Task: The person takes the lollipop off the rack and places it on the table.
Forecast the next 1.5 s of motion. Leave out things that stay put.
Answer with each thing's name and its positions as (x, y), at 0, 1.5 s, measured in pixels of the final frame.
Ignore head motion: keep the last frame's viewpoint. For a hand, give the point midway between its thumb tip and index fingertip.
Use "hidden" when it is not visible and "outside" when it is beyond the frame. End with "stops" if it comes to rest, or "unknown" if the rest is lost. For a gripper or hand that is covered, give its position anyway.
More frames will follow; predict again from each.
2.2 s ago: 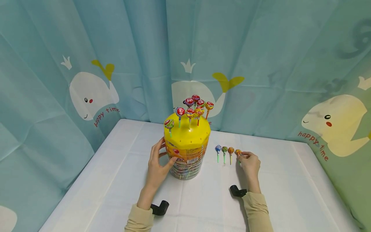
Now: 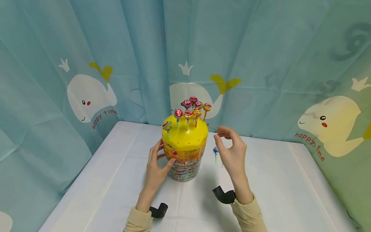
right hand: (217, 132) (198, 118)

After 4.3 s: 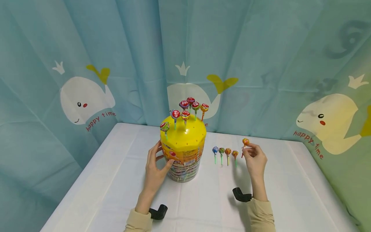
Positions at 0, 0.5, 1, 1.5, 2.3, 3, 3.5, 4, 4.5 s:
orange lollipop with red stick: (246, 143) (243, 149) (243, 154) (242, 155) (241, 155) hidden hidden (242, 156) (242, 156)
right hand: (246, 147) (245, 154) (246, 158) (245, 159) (244, 155) (235, 139) (229, 125) (216, 113) (206, 111)

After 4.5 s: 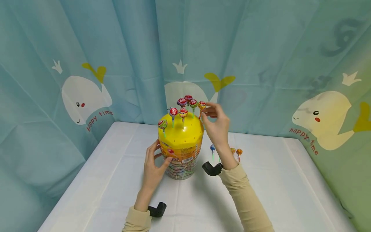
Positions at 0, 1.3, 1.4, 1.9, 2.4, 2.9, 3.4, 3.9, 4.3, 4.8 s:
orange lollipop with red stick: (202, 106) (207, 103) (209, 104) (223, 114) (237, 129) (245, 139) (247, 144) (246, 149) (245, 152) (245, 153)
right hand: (203, 108) (207, 105) (209, 106) (224, 117) (238, 132) (247, 142) (251, 148) (249, 153) (248, 156) (249, 158)

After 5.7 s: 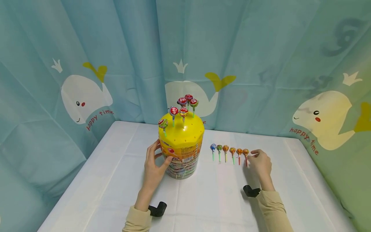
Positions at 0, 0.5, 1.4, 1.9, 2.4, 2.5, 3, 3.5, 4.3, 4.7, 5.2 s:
green lollipop with green stick: (194, 104) (194, 104) (194, 104) (194, 104) (194, 104) (194, 104) (194, 104) (194, 101) (209, 110) (218, 123) (223, 141)
right hand: (251, 156) (248, 145) (224, 121) (209, 112) (197, 108) (195, 109) (194, 109) (195, 107) (208, 115) (217, 129) (222, 146)

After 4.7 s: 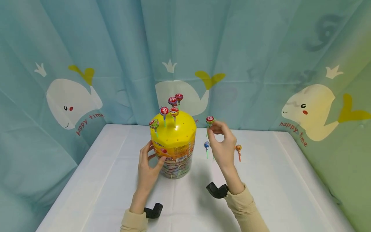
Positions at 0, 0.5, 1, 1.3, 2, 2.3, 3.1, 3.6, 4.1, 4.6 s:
green lollipop with green stick: (210, 121) (215, 138) (216, 150) (213, 153) (209, 159) (208, 160) stops
right hand: (209, 127) (215, 143) (216, 156) (213, 160) (210, 165) (210, 166) (210, 167) (211, 167) (210, 160) (207, 147)

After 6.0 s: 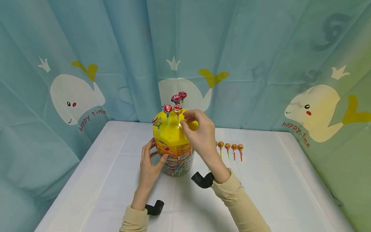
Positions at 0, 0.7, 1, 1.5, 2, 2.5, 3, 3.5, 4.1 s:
yellow lollipop with yellow stick: (178, 111) (177, 111) (177, 110) (179, 106) (196, 115) (210, 131) (217, 142) (219, 152) (217, 157)
right hand: (182, 119) (178, 116) (178, 116) (180, 111) (196, 121) (209, 137) (217, 149) (219, 157) (220, 164)

